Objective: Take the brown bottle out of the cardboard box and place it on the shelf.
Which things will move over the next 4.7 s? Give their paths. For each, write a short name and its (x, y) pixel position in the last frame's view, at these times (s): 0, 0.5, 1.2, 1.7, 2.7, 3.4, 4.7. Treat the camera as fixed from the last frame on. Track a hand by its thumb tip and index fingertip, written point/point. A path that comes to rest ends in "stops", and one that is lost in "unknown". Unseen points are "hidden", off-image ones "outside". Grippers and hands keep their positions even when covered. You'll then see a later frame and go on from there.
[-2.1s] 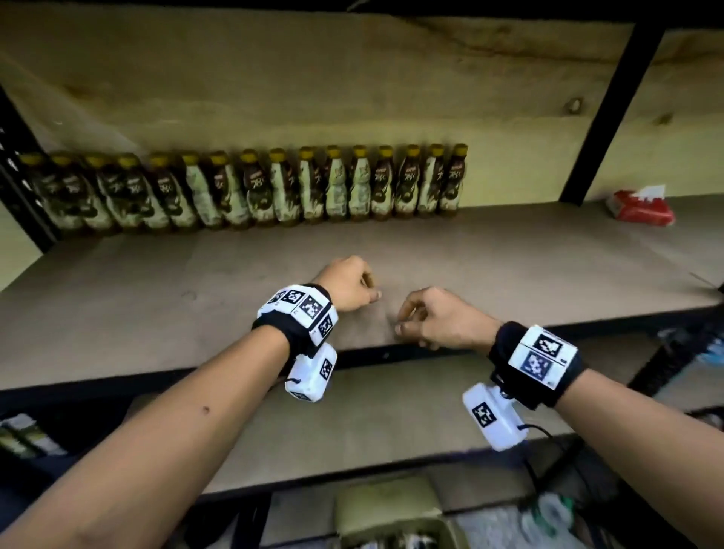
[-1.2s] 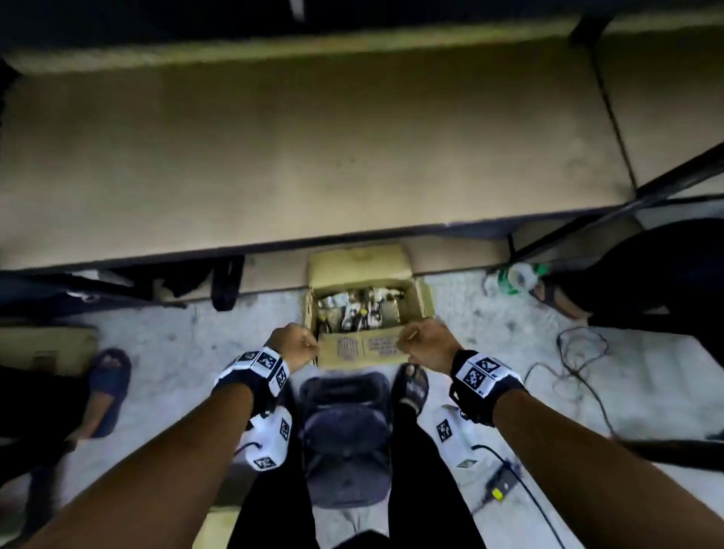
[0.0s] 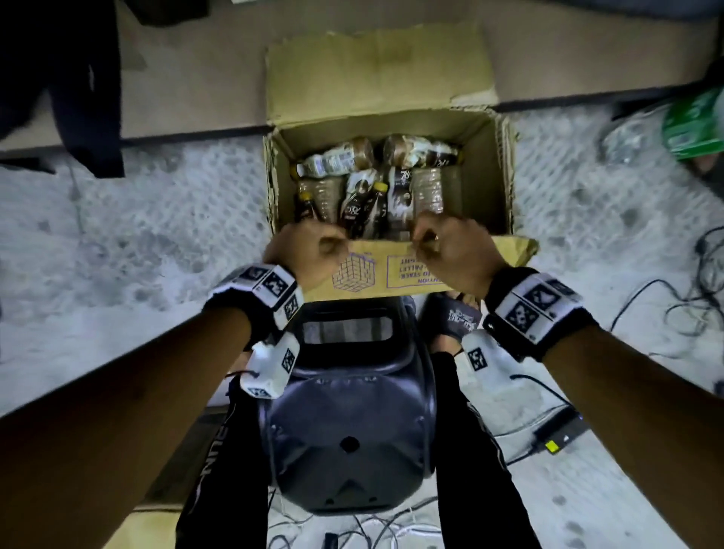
cardboard box with purple pallet diagram: (390, 181) (390, 205) stops
brown bottle with yellow cap: (307, 208) (307, 208) (307, 208) (336, 249) hidden hidden hidden
brown bottle with yellow cap: (399, 199) (399, 199) (399, 199) (392, 217) hidden hidden hidden
left hand: (350, 244)/(350, 242) (335, 351)/(346, 329) unknown
right hand: (415, 250)/(414, 247) (381, 352)/(379, 318) (411, 203)/(409, 211) (380, 236)/(389, 238) unknown

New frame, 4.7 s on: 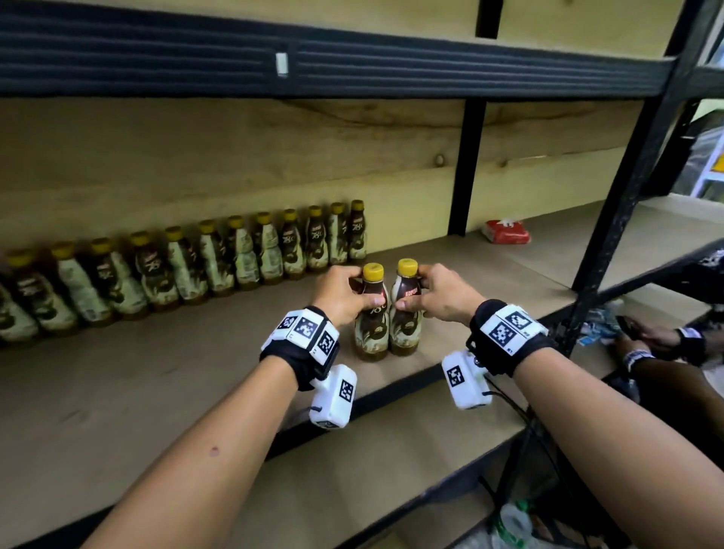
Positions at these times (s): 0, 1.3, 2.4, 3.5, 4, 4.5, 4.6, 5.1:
brown bottle with yellow cap: (372, 312) (379, 228) stops
brown bottle with yellow cap: (405, 308) (394, 227) stops
left hand: (388, 300)/(376, 278) (385, 217)/(376, 216) (363, 327)/(348, 329) outside outside outside outside outside
right hand: (394, 307)/(400, 288) (391, 222)/(393, 211) (387, 325)/(392, 319) outside outside outside outside outside

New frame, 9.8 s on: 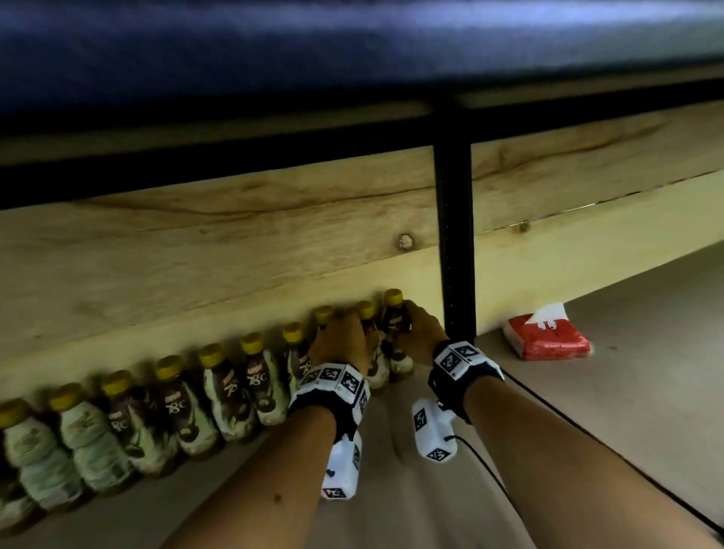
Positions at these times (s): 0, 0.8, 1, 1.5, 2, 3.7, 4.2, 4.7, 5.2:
left hand: (380, 330)/(360, 317) (333, 503)/(321, 457) outside unknown
right hand: (389, 335)/(396, 312) (343, 519)/(351, 505) outside unknown

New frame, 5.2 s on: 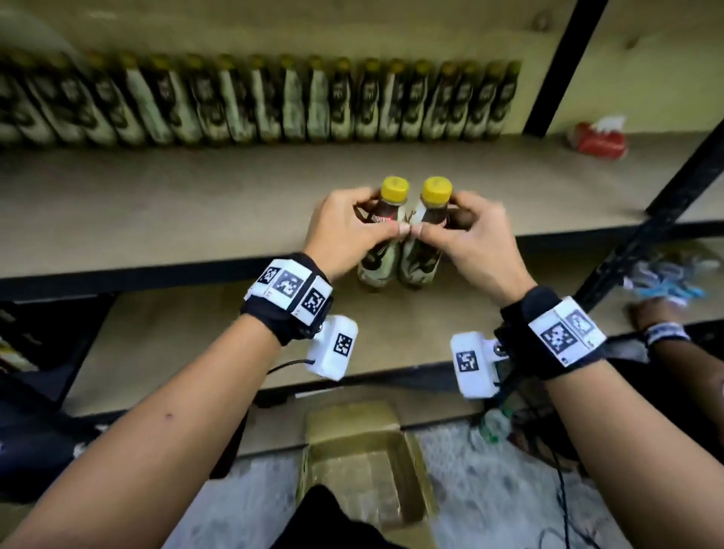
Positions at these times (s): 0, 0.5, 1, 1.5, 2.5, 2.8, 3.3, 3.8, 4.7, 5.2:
brown bottle with yellow cap: (384, 232) (369, 188) (424, 179) (528, 127) (530, 103) (527, 99) (527, 99) (527, 99) hidden hidden
brown bottle with yellow cap: (425, 232) (407, 185) (480, 169) (575, 131) (546, 99) (548, 97) (548, 97) (548, 97) hidden hidden
left hand: (409, 224)/(392, 206) (394, 166)/(377, 152) (444, 163)/(437, 143) (552, 113)/(541, 109) (545, 80)/(533, 75) (520, 98)/(509, 103) (343, 163)/(336, 164) (285, 313)/(274, 320) (328, 524)/(333, 523) unknown
right hand: (414, 227)/(422, 210) (397, 170)/(402, 159) (475, 153)/(487, 141) (571, 123)/(578, 113) (546, 102)/(558, 97) (544, 118)/(542, 122) (367, 183)/(370, 170) (306, 313)/(314, 314) (423, 500)/(422, 506) (426, 502)/(424, 504)

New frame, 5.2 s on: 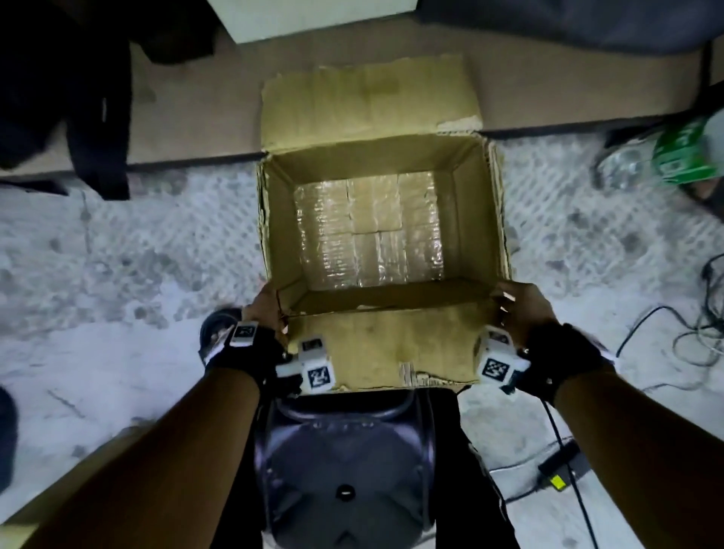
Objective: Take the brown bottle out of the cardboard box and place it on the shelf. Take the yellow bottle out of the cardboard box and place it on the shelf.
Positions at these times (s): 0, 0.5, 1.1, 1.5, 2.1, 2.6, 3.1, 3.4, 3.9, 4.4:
cardboard box with purple pallet diagram: (382, 226) (378, 227) (377, 208) (375, 231) (317, 258) (94, 342) (32, 344) (30, 336) stops
cardboard box printed 'Store in a cool & dry place': (74, 487) (74, 487) (74, 487) (74, 487) (74, 487) (74, 487) (74, 487) (74, 487) outside outside
right hand: (503, 282)/(500, 286) (493, 343)/(482, 309) (476, 118)/(478, 107) (524, 123)/(503, 129) (426, 246)/(427, 230) (96, 262)/(103, 243) (12, 279)/(8, 254) (98, 386)/(104, 361) outside outside/(102, 547)

